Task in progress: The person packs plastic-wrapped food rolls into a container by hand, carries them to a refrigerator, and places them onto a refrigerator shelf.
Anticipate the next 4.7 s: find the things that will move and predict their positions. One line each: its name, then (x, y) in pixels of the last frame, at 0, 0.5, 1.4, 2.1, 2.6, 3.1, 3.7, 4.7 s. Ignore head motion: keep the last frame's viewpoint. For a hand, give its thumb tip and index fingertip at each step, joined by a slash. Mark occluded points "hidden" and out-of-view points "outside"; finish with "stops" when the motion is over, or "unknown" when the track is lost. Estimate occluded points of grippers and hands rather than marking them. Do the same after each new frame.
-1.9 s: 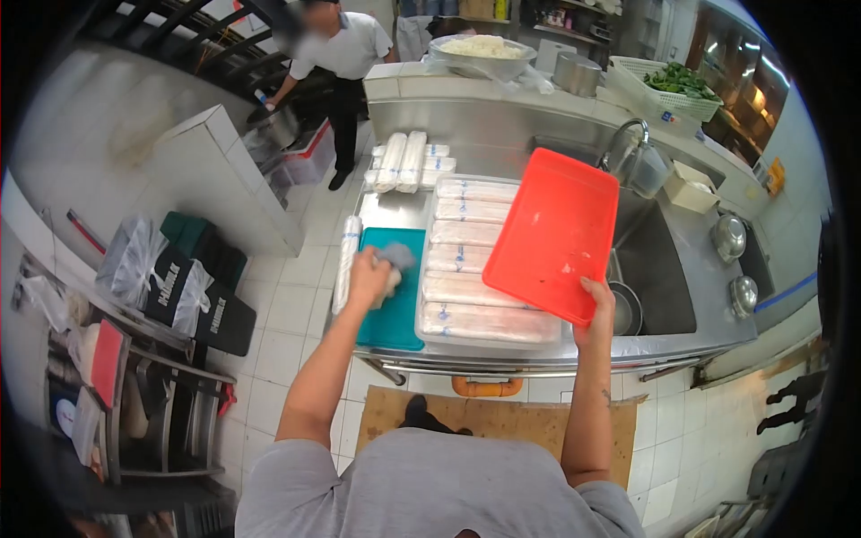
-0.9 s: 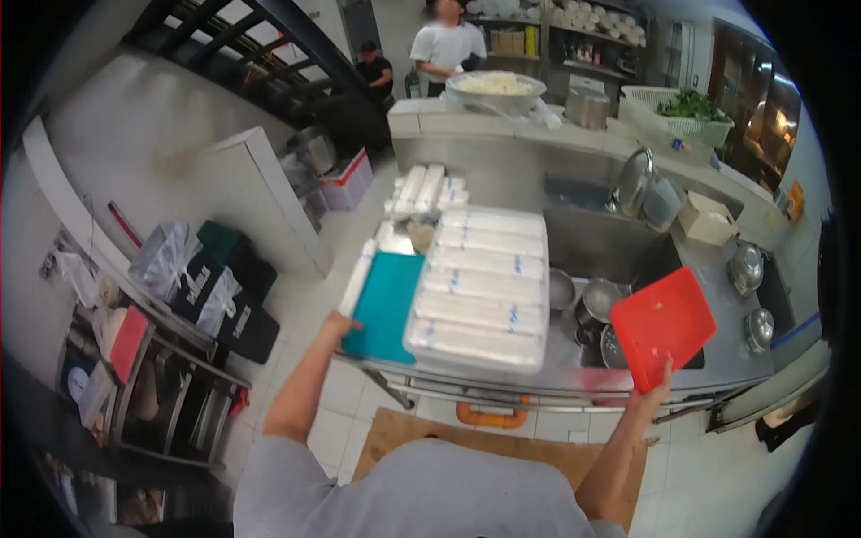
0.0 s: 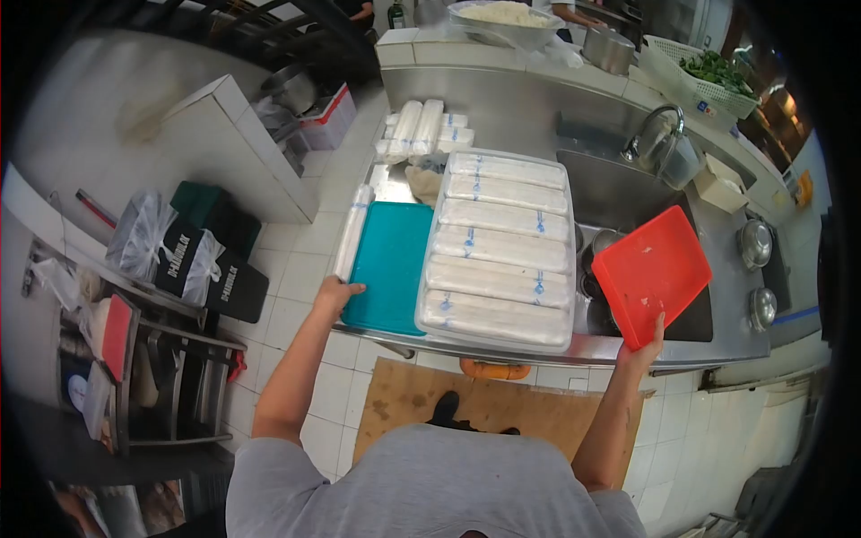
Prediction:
red plastic tray: (652, 274) (571, 224) (604, 221) (750, 337) (776, 400) (783, 441) hidden (806, 359)
teal plastic tray: (391, 266) (390, 268) (391, 271) (715, 284) (767, 395) (778, 437) (797, 409) (802, 361)
left hand: (365, 285)/(351, 287) (367, 285)/(340, 284) (362, 296)/(352, 285) (694, 292)/(685, 269) (768, 384)/(766, 370) (781, 433)/(777, 430) (798, 411)/(794, 411) (803, 371)/(800, 371)
right hand: (664, 316)/(660, 303) (592, 280)/(595, 262) (609, 278)/(619, 256) (748, 366)/(744, 343) (768, 424)/(768, 417) (775, 456)/(773, 454) unknown

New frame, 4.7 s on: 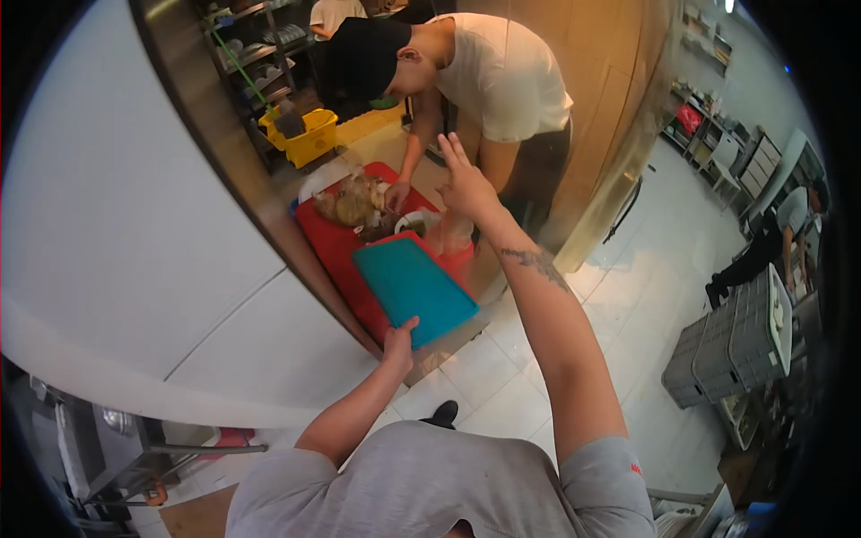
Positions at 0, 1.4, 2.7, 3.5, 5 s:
red plastic tray: (410, 282) (363, 261) hidden hidden hidden
teal plastic tray: (414, 289) (364, 267) hidden hidden hidden
left hand: (416, 316)/(413, 319) (385, 266)/(370, 260) outside outside (60, 426)/(60, 421)
right hand: (440, 190)/(442, 137) (426, 254)/(413, 203) (211, 503)/(209, 497) unknown

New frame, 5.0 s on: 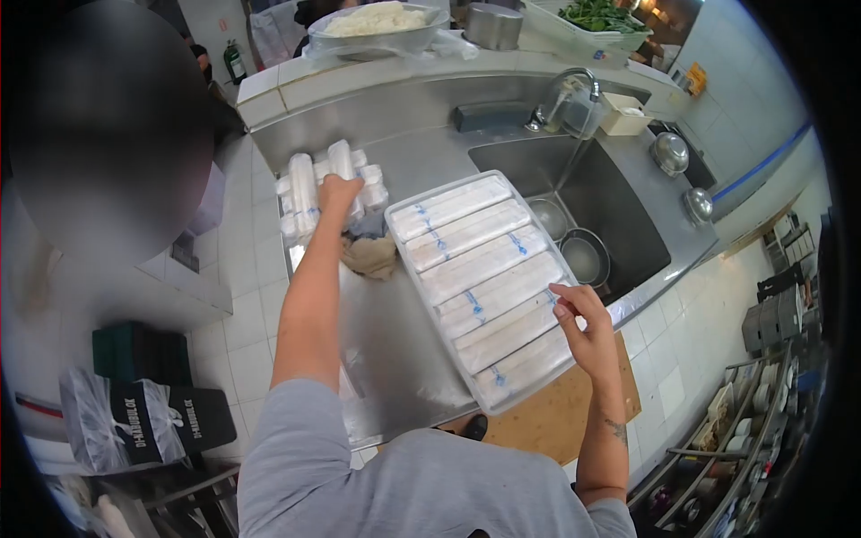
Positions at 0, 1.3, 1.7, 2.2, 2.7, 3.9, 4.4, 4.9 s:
plastic-wrapped food roll: (344, 172) (459, 190) (451, 201) stops
plastic-wrapped food roll: (304, 191) (304, 191) (302, 184) (373, 163) (488, 218) (513, 238) (479, 224) (467, 229)
left hand: (362, 186)/(334, 183) (453, 198)/(449, 188) (342, 178)/(316, 171) (373, 196)/(349, 157) (461, 233)/(469, 190) (465, 266)/(450, 231) (442, 237)/(426, 228) (449, 253)/(437, 228)
right hand: (559, 308)/(556, 288) (462, 187)/(461, 166) (446, 194)/(449, 177) (532, 159)/(524, 156) (521, 182)/(515, 184) (560, 216)/(542, 207) (520, 202)/(522, 178) (495, 195)/(494, 177)

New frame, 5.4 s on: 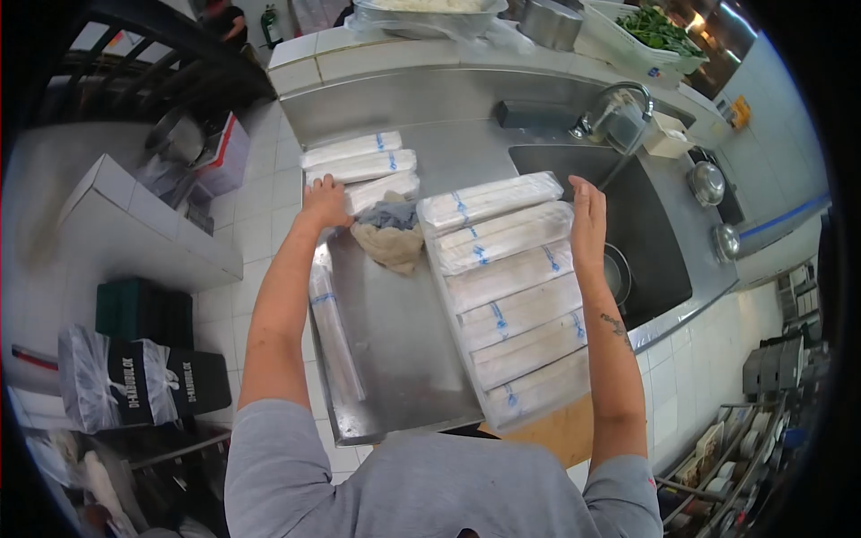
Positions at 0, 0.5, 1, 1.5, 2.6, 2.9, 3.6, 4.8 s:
plastic-wrapped food roll: (370, 195) (358, 208) (552, 323) (526, 263) (520, 272) (520, 272) (520, 272) (537, 337)
plastic-wrapped food roll: (362, 168) (362, 168) (362, 168) (362, 168) (374, 172) (357, 199) (568, 383) (556, 392)
left hand: (346, 224)/(338, 189) (358, 272)/(325, 248) (510, 366)/(488, 316) (482, 280)/(474, 259) (357, 197)/(349, 166) (359, 221)/(333, 205) (544, 411)/(546, 365) (530, 368)/(518, 327)
right hand: (579, 190)/(572, 183) (484, 297)/(470, 278) (563, 333)/(553, 299) (585, 246)/(583, 232) (615, 235)/(601, 223) (657, 277)/(633, 267) (592, 375)/(594, 355) (568, 307)/(567, 298)

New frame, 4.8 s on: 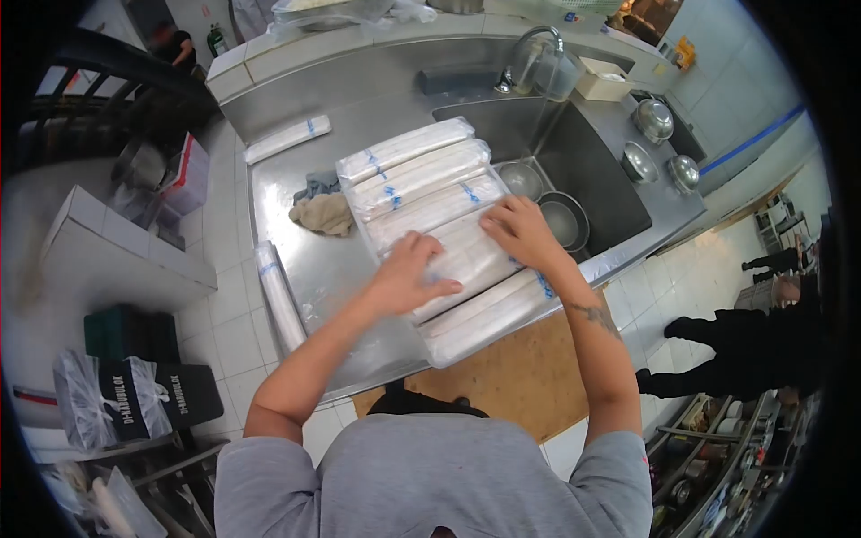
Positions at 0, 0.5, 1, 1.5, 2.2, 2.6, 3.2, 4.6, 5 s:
beige and grey cleaning cloth: (321, 208) (321, 208) (321, 208) (321, 208) (321, 208) (321, 208) (328, 212) (345, 238) (356, 307)
plastic-wrapped food roll: (406, 148) (406, 148) (406, 148) (426, 168) (433, 207) stops
plastic-wrapped food roll: (420, 178) (427, 177) (450, 225) (452, 244) stops
plastic-wrapped food roll: (461, 264) (474, 277) stops
plastic-wrapped food roll: (288, 139) (288, 139) (288, 139) (288, 139) (299, 136) (333, 131) (418, 184) stops
plastic-wrapped food roll: (280, 299) (280, 299) (280, 299) (280, 299) (280, 299) (280, 299) (280, 299) (280, 299) (394, 155)
left hand: (455, 291)/(437, 254) (418, 201)/(403, 169) (440, 260)/(427, 229) (414, 186)/(405, 152) (288, 157)/(285, 134) (333, 154)/(318, 136) (336, 212)/(311, 198) (355, 251)/(337, 230) (378, 331)/(345, 329)
right hand: (488, 228)/(487, 222) (459, 173)/(454, 156) (467, 208)/(470, 200) (454, 151)/(449, 133) (417, 212)/(411, 195) (560, 196)/(552, 176) (596, 261)/(589, 240) (476, 156)/(469, 131) (398, 163)/(383, 151)

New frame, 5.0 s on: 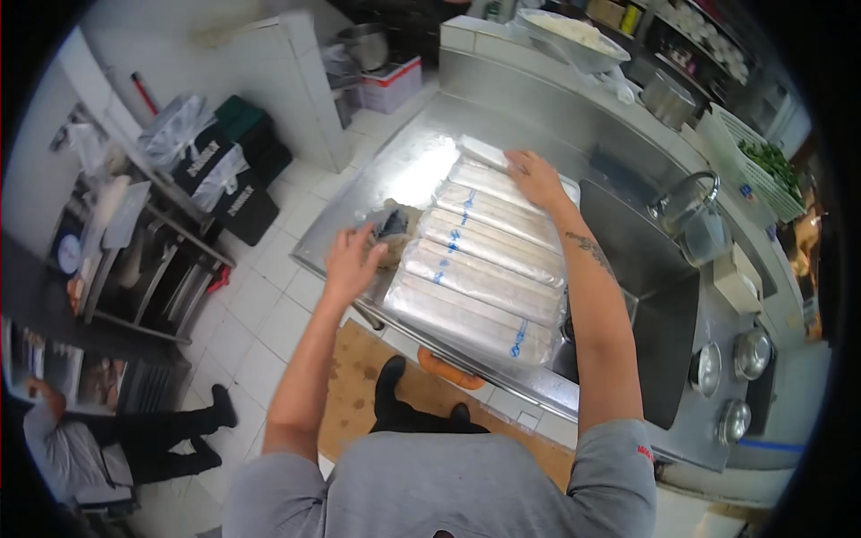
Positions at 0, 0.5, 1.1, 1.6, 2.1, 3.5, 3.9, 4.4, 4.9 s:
beige and grey cleaning cloth: (391, 230) (370, 242) (370, 242) (370, 242) (370, 242) (370, 242) (370, 242) hidden hidden
clear plastic container of wrapped rolls: (484, 258) (488, 252) (480, 260) (448, 284) (449, 268) (399, 330) (293, 403) (202, 437) (145, 445)
plastic-wrapped food roll: (494, 215) (494, 215) (488, 246) (457, 267) (462, 239) (411, 313) (274, 406) (168, 440) (113, 444)
plastic-wrapped food roll: (488, 246) (488, 246) (473, 274) (442, 291) (448, 265) (391, 338) (270, 418) (178, 455) (125, 458)
plastic-wrapped food roll: (480, 280) (480, 280) (462, 299) (426, 321) (434, 293) (364, 375) (258, 446) (181, 476) (135, 476)
plastic-wrapped food roll: (470, 317) (470, 317) (451, 328) (407, 351) (418, 322) (335, 412) (244, 470) (186, 496) (145, 494)
plastic-wrapped food roll: (503, 188) (503, 188) (508, 218) (484, 235) (485, 209) (435, 290) (281, 393) (158, 425) (102, 433)
plastic-wrapped food roll: (515, 167) (512, 173) (520, 193) (488, 219) (492, 198) (448, 263) (289, 363) (172, 386) (113, 400)
left hand: (383, 249)/(368, 228) (424, 335)/(436, 342) (401, 317)/(413, 332) (352, 356)/(353, 358) (305, 371)/(290, 367) (287, 404)/(309, 372) (216, 459)/(233, 437) (170, 497)/(175, 480) (133, 505)/(132, 491)
right hand: (508, 168)/(508, 156) (540, 162)/(542, 163) (527, 168)/(527, 178) (511, 188)/(506, 192) (503, 189)/(497, 199) (470, 232)/(465, 245) (311, 329)/(324, 333) (159, 382)/(170, 390) (100, 401)/(108, 401)

